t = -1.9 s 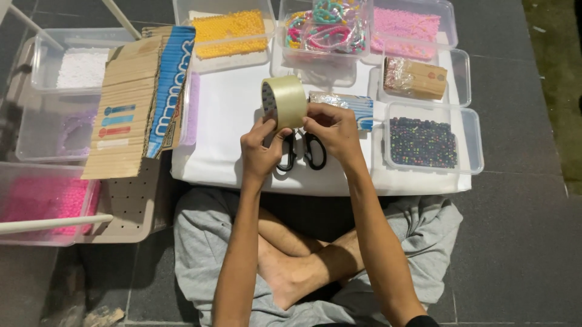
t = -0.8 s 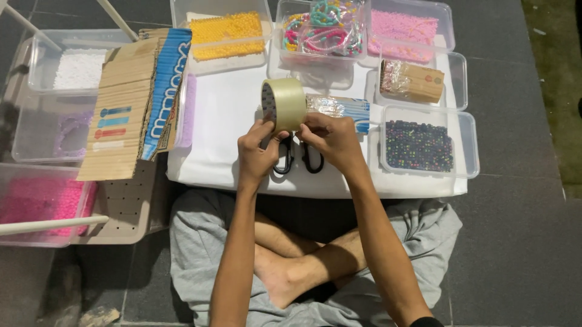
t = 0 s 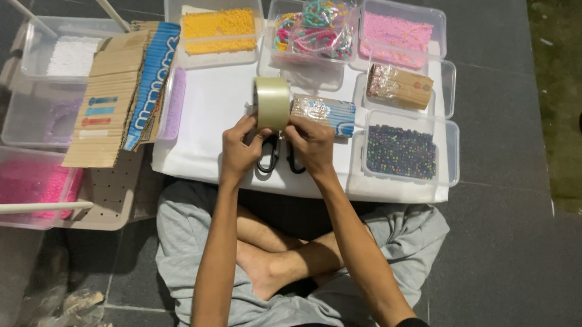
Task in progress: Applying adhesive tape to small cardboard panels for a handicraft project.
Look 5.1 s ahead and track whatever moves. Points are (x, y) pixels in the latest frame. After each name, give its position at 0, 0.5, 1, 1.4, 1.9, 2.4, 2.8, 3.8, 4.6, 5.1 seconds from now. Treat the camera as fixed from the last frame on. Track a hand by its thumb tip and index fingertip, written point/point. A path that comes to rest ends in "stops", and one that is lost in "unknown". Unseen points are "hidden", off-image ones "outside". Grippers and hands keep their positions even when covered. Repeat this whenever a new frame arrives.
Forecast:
left hand: (274, 129)/(268, 128) (226, 89)/(242, 101) (252, 113)/(261, 99) (262, 113)/(265, 125) (263, 112)/(258, 134) (261, 112)/(257, 133) (264, 112)/(257, 135) (265, 112)/(255, 133) (267, 108)/(260, 126) (262, 114)/(256, 130)
right hand: (284, 123)/(282, 119) (274, 125)/(274, 117) (271, 127)/(280, 114) (271, 123)/(273, 117) (274, 126)/(272, 114) (279, 123)/(273, 116) (277, 124)/(279, 114) (277, 124)/(281, 123) (283, 118)/(281, 122) (280, 122)/(281, 111)

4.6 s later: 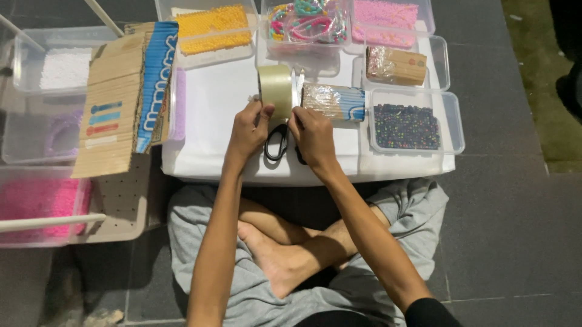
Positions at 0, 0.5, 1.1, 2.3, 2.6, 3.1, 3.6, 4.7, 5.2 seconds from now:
roll of clear adhesive tape: (275, 90) (277, 94) (272, 90) (263, 85) (263, 82) (264, 80) (266, 81) (267, 74) (270, 79)
left hand: (277, 103)/(270, 122) (272, 109)/(266, 127) (273, 105)/(263, 128) (272, 101)/(270, 95) (272, 102)/(270, 99) (265, 102)/(268, 104) (263, 100)/(268, 107) (276, 89)/(274, 100) (283, 91)/(290, 93)
right hand: (292, 111)/(291, 115) (290, 116)/(289, 105) (287, 114)/(287, 97) (271, 113)/(268, 105) (267, 115)/(266, 102) (266, 122)/(261, 108) (267, 126)/(264, 118) (276, 107)/(273, 111) (280, 116)/(283, 120)

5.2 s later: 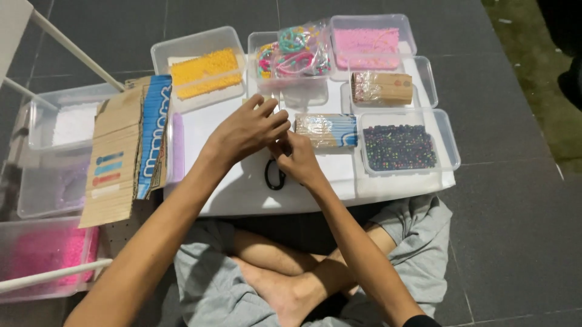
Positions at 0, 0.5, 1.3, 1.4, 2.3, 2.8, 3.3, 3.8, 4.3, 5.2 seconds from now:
roll of clear adhesive tape: (255, 113) (259, 118) (254, 121) (254, 122) (238, 137) (239, 132) (242, 136) (249, 136) (253, 135) (266, 148)
left hand: (270, 122)/(277, 123) (269, 109)/(270, 114) (253, 110)/(255, 120) (248, 103)/(251, 112) (209, 74)/(215, 58) (229, 91)/(237, 70) (249, 101)/(252, 88) (257, 139)/(253, 135) (254, 150)/(255, 138) (276, 121)/(271, 107)
right hand: (269, 146)/(272, 149) (262, 142)/(261, 144) (254, 149)/(258, 153) (256, 152)/(258, 153) (263, 167)/(256, 156) (270, 155)/(254, 135) (249, 115)/(244, 110) (256, 104)/(253, 108) (261, 104)/(260, 74) (274, 125)/(261, 91)

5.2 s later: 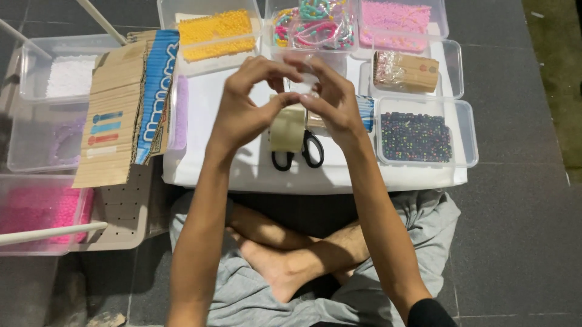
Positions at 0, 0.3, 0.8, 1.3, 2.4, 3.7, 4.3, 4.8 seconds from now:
roll of clear adhesive tape: (287, 128) (286, 116) (261, 121) (254, 127) (261, 121) (229, 104) (231, 111) (231, 111)
black-handled scissors: (297, 145) (297, 145) (300, 132) (301, 140) (326, 116) (296, 139) stops
left hand: (302, 99)/(299, 83) (279, 76)/(286, 71) (257, 83)/(274, 82) (267, 78)/(277, 65) (260, 83)/(275, 76) (266, 136)/(243, 86) (309, 141)/(282, 118) (317, 117)/(316, 110)
right hand: (299, 104)/(289, 63) (295, 129)/(301, 93) (289, 153)/(310, 130) (313, 161)/(312, 127) (338, 160)/(335, 105) (301, 157)/(310, 138) (317, 131)/(312, 131) (353, 98)/(344, 99)

